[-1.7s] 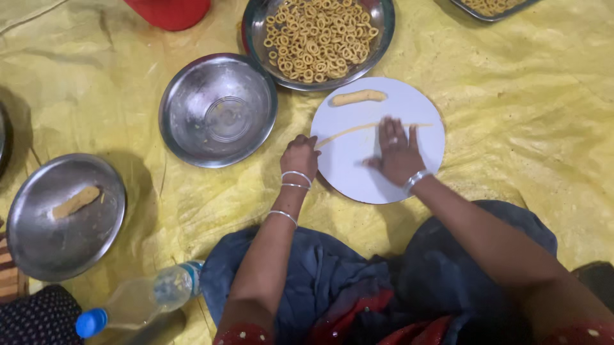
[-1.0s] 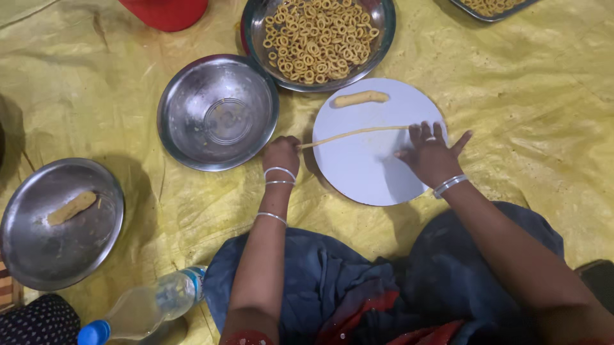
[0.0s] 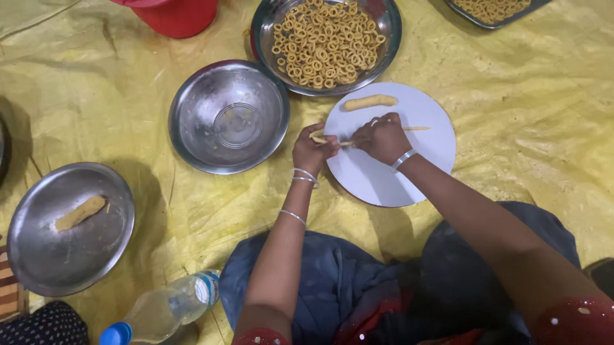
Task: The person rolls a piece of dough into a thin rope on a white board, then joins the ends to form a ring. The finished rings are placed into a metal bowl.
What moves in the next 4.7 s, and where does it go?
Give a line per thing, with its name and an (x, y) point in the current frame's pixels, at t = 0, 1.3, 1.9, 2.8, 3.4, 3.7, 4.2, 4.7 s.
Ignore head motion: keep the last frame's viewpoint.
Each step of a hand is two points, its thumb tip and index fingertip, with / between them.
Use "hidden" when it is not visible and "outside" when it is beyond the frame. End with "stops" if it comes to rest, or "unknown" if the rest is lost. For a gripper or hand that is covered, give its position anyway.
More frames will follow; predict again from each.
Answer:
long thin dough rope: (379, 135) (377, 143) (379, 142) (385, 153) (384, 144) (384, 149) stops
short thin dough strip: (324, 139) (381, 111) stops
left hand: (333, 139)/(323, 125) (340, 155)/(340, 150) (316, 144)/(323, 135) (312, 145)/(314, 136) stops
right hand: (356, 146)/(357, 141) (410, 135)/(408, 124) (376, 182)/(380, 142) (338, 196)/(353, 152) (331, 178)/(331, 142) (344, 198)/(346, 157) (361, 196)/(374, 152) (369, 192)/(375, 153)

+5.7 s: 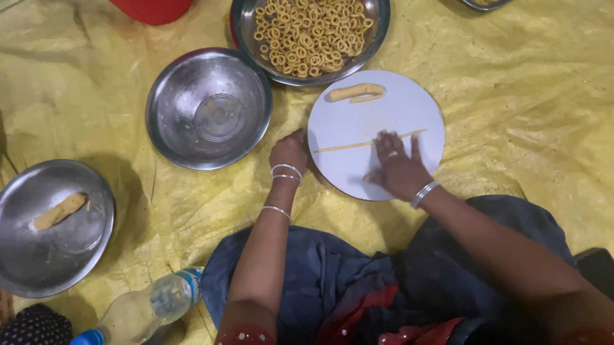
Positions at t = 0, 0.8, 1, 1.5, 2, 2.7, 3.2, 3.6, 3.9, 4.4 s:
long thin dough rope: (369, 144) (370, 127) (367, 131) (367, 136) (369, 133) (367, 121) (366, 128) (364, 122) (368, 142) (368, 137)
right hand: (368, 175)/(379, 137) (374, 150)/(395, 107) (384, 161)/(401, 122) (388, 168)/(409, 127) (390, 166)/(400, 127) (390, 149)/(403, 111) (334, 165)/(348, 125) (330, 156)/(346, 116) (334, 190)/(349, 147) (324, 187)/(333, 145)

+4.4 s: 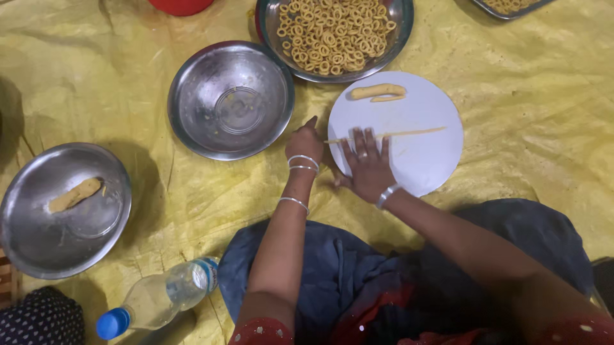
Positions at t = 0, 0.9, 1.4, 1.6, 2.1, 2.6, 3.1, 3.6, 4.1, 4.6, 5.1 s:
long thin dough rope: (385, 135) (381, 130) (382, 134) (382, 132) (383, 133) (387, 138) (389, 134) (390, 138) (392, 139) (398, 140) (372, 145)
left hand: (312, 134)/(316, 117) (313, 127)/(309, 112) (314, 129)/(309, 114) (314, 131)/(309, 118) (311, 138)/(309, 124) (335, 162)/(337, 144) (378, 187)/(364, 155) (372, 164)/(343, 136) (340, 150)/(342, 135) (350, 131)/(354, 129) (376, 134)/(386, 131)
right hand: (338, 183)/(348, 141) (320, 159)/(324, 124) (334, 164)/(346, 122) (333, 158)/(348, 117) (350, 157)/(366, 118) (399, 167)/(411, 125) (398, 158)/(415, 119) (401, 160)/(419, 122) (444, 140)/(439, 140) (437, 142)/(443, 135) (414, 149)/(413, 148)

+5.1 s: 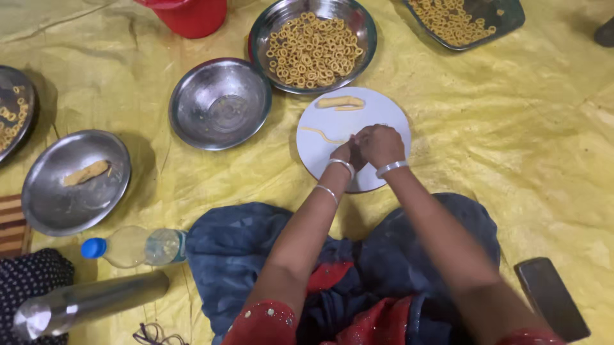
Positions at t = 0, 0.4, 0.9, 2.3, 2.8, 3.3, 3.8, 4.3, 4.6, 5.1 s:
long thin dough rope: (336, 142) (329, 136) (325, 132) (331, 138) stops
small dough ring: hidden hidden (353, 139) (350, 150) (347, 152) (350, 151) (344, 147) (333, 152) (317, 76) hidden
left hand: (346, 137)/(357, 136) (345, 134)/(347, 133) (347, 129)/(347, 126) (349, 148)/(335, 131) (347, 149)/(337, 125) (346, 149)/(341, 131) (341, 141)/(340, 139) (336, 150)/(332, 141) (326, 88)/(317, 75) (342, 140)/(345, 138)
right hand: (359, 139)/(360, 140) (361, 140)/(358, 133) (358, 136)/(356, 131) (354, 149)/(354, 144) (358, 146)/(348, 143) (356, 147)/(351, 146) (357, 141)/(357, 135) (359, 144)/(355, 137) (358, 144)/(357, 138) (361, 139)/(358, 131)

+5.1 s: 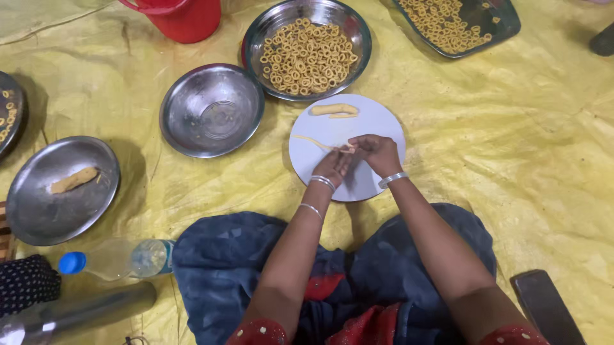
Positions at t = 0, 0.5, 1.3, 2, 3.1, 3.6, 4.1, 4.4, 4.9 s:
long thin dough rope: (324, 146) (338, 136) (337, 144) (334, 144) (334, 144) (336, 143) (342, 144) (345, 145) hidden
small dough ring: hidden (348, 151) (347, 155) (347, 159) (320, 86) hidden hidden hidden hidden
left hand: (337, 150)/(340, 148) (341, 146)/(339, 136) (344, 147)/(331, 137) (343, 157)/(318, 126) (322, 94)/(309, 69) (335, 157)/(343, 159) (338, 143)/(343, 143) (344, 145)/(345, 146) (350, 148)/(348, 156)
right hand: (356, 150)/(353, 142) (351, 152)/(352, 147) (348, 153)/(348, 149) (355, 151)/(350, 150) (355, 171)/(351, 162) (352, 151)/(352, 145) stops

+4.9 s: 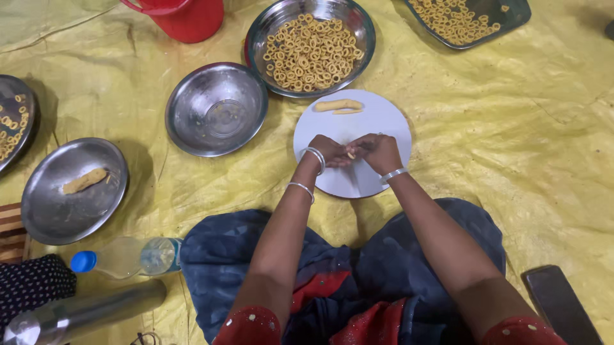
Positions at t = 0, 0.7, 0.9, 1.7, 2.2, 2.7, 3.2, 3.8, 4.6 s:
small dough ring: (351, 154) (350, 157) (351, 160) (340, 160) hidden hidden hidden hidden hidden
left hand: (350, 147)/(349, 155) (348, 153)/(347, 159) (350, 154)/(348, 162) (342, 162)/(339, 159) (330, 98)/(325, 100) (353, 155)/(357, 154) (345, 143)/(347, 138) (348, 144)/(349, 142) (350, 150)/(343, 134)
right hand: (351, 150)/(352, 146) (356, 149)/(353, 145) (357, 152)/(347, 147) (359, 140)/(360, 136) (359, 143)/(360, 138) (362, 140)/(359, 132) (359, 142)/(358, 136) (357, 146)/(356, 139) (356, 149)/(356, 141)

